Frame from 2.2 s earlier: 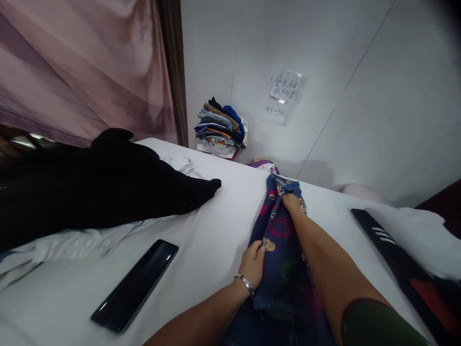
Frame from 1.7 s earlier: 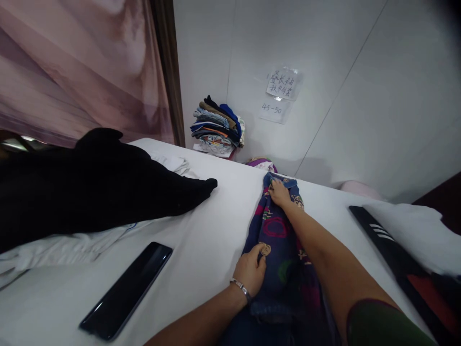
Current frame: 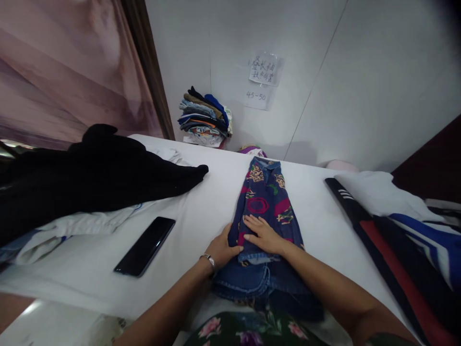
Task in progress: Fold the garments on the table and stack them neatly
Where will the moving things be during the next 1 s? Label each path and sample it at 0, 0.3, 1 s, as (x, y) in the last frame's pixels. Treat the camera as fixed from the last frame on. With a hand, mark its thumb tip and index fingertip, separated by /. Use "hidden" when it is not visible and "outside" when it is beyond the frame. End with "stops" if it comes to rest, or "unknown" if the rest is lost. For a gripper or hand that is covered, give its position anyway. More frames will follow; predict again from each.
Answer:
right hand: (245, 236)/(241, 222) (260, 252)/(254, 233) (286, 248)/(281, 232)

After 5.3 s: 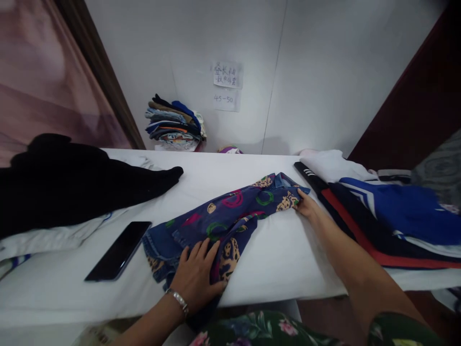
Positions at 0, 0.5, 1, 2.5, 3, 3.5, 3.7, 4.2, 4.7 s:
blue patterned denim shirt: (227, 219) (237, 218) (240, 231) (253, 229) (248, 232) (246, 233) (247, 232) (245, 233) (243, 232)
left hand: (222, 281)/(218, 244) (198, 261)/(206, 259) (176, 270)/(185, 268) (177, 208)/(175, 196) (176, 206)/(170, 207) (176, 222)/(165, 212) (175, 218)/(170, 210) (174, 239)/(167, 224) (178, 229)/(170, 210)
right hand: (296, 191)/(295, 190) (303, 193)/(307, 189) (333, 225)/(331, 223) unknown

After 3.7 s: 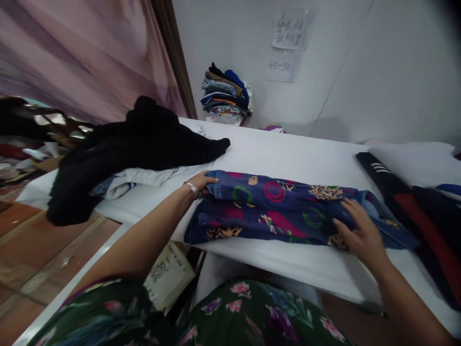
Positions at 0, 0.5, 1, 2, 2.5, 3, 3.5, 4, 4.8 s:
blue patterned denim shirt: (287, 211) (282, 212) (281, 210) (283, 212) (284, 207) (282, 200) stops
left hand: (223, 181)/(218, 174) (219, 198)/(214, 185) (224, 191)/(219, 173) (229, 166)/(218, 168) (234, 162)/(228, 162) (205, 194)/(202, 193) (211, 199)/(208, 195) (206, 193)/(209, 198) (204, 200)/(212, 193)
right hand: (335, 221)/(339, 202) (290, 215)/(279, 200) (288, 216)/(279, 206) (343, 188)/(351, 196) (345, 188)/(350, 196) (314, 210)/(308, 202) (290, 232)/(284, 222) (286, 226)/(282, 221) (289, 225)/(282, 219)

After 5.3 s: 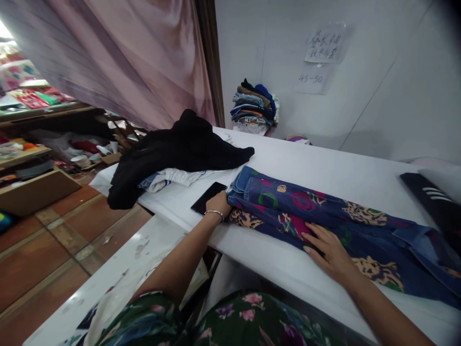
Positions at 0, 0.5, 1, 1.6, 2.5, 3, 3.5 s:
blue patterned denim shirt: (305, 216) (312, 218) (295, 211) (293, 212) (305, 216) stops
left hand: (229, 200)/(227, 198) (235, 186)/(234, 185) (265, 205)/(265, 192) (266, 206)/(266, 193) (247, 184)/(236, 178) (247, 185)/(235, 183) (248, 185)/(238, 182)
right hand: (307, 249)/(300, 234) (301, 254)/(294, 234) (350, 268)/(343, 246) (341, 215)/(345, 203) (308, 217)/(302, 204) (287, 222)/(286, 208) (287, 223)/(285, 209)

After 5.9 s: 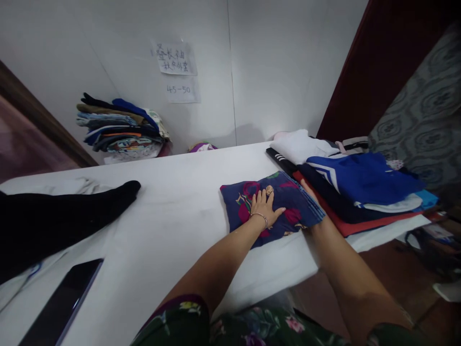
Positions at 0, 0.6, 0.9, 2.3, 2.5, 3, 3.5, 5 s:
blue patterned denim shirt: (268, 207) (269, 213) (263, 212) (260, 215) (261, 215) (260, 212) (262, 211) (211, 220)
left hand: (285, 208)/(271, 192) (250, 187)/(243, 183) (237, 193)/(231, 190) (244, 196)/(235, 192) (239, 196)/(231, 193) (228, 203)/(222, 196) (242, 211)/(233, 200) (172, 220)/(166, 217)

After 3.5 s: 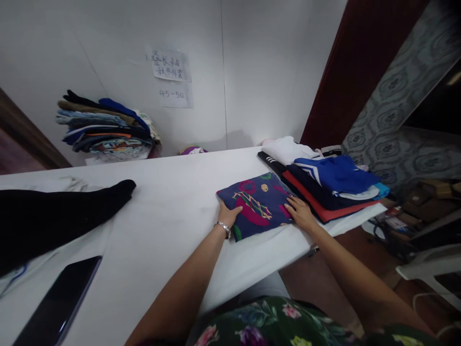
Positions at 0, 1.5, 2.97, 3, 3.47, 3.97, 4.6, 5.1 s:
blue patterned denim shirt: (258, 206) (211, 215) (217, 216) (218, 215) (217, 215) (212, 216) (216, 214) (216, 214)
left hand: (241, 205)/(231, 197) (174, 216)/(165, 214) (196, 214)/(185, 204) (196, 214)/(184, 204) (186, 212)/(180, 206) (185, 219)/(177, 207) (196, 252)/(205, 220) (172, 258)/(184, 230)
right hand: (286, 205)/(285, 199) (247, 211)/(244, 208) (209, 202)/(213, 192) (211, 201)/(216, 191) (226, 191)/(229, 186) (231, 215)/(228, 205) (255, 226)/(239, 221) unknown

